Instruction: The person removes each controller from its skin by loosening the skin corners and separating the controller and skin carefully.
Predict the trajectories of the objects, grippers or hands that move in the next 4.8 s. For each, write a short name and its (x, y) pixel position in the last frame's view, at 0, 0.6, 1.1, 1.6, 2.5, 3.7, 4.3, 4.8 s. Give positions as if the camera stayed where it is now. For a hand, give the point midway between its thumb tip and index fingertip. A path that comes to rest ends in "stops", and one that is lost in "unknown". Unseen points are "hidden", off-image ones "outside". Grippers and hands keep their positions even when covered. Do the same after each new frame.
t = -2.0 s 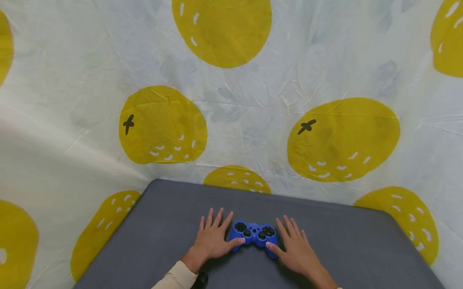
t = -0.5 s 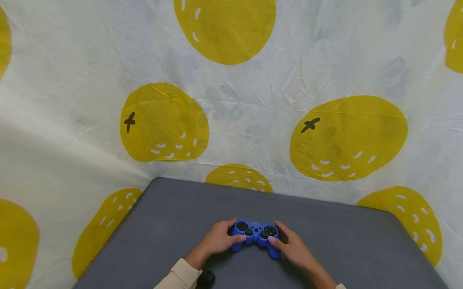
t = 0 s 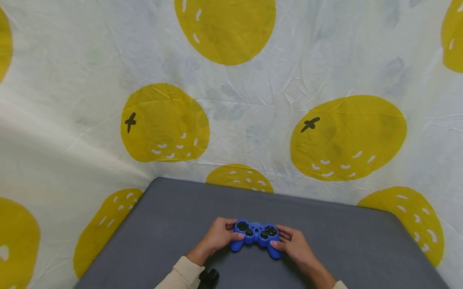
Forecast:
game controller in blue silicone skin: (256, 234) (257, 232) (258, 227) (258, 224) (259, 217) (262, 216) (263, 216) (264, 212)
left hand: (246, 230) (247, 227) (247, 221) (247, 219) (247, 212) (250, 208) (251, 209) (251, 205)
right hand: (277, 236) (278, 234) (279, 229) (280, 226) (282, 219) (287, 217) (288, 218) (288, 213)

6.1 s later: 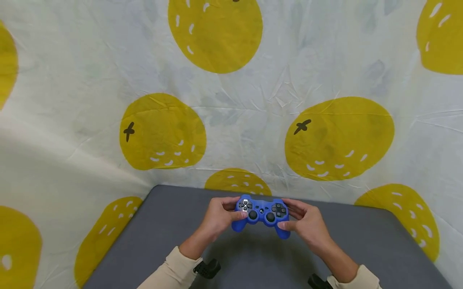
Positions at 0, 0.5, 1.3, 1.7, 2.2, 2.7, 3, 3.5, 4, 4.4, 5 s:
right hand: (284, 213) (285, 213) (288, 209) (293, 208) (295, 211) (293, 215) (292, 214) stops

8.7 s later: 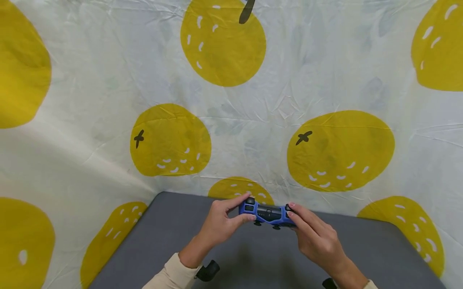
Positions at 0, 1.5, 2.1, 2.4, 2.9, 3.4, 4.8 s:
left hand: (258, 206) (259, 209) (259, 210) (260, 213) (259, 214) (261, 213) (263, 218)
right hand: (295, 221) (291, 218) (286, 214) (288, 217) (287, 218) (288, 217) (286, 221)

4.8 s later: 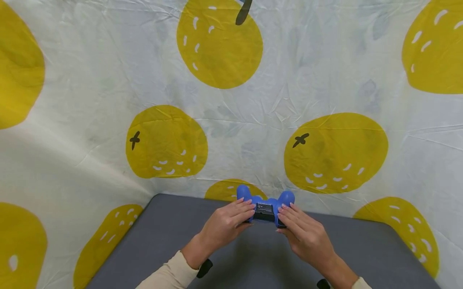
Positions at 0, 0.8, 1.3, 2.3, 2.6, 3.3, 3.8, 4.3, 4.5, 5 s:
game controller in blue silicone skin: (265, 210) (263, 214) (262, 213) (258, 215) (258, 216) (256, 220) (256, 224) stops
left hand: (259, 221) (258, 225) (257, 223) (254, 225) (254, 225) (252, 230) (252, 233) stops
right hand: (282, 224) (279, 228) (279, 227) (274, 228) (273, 227) (271, 232) (271, 236) stops

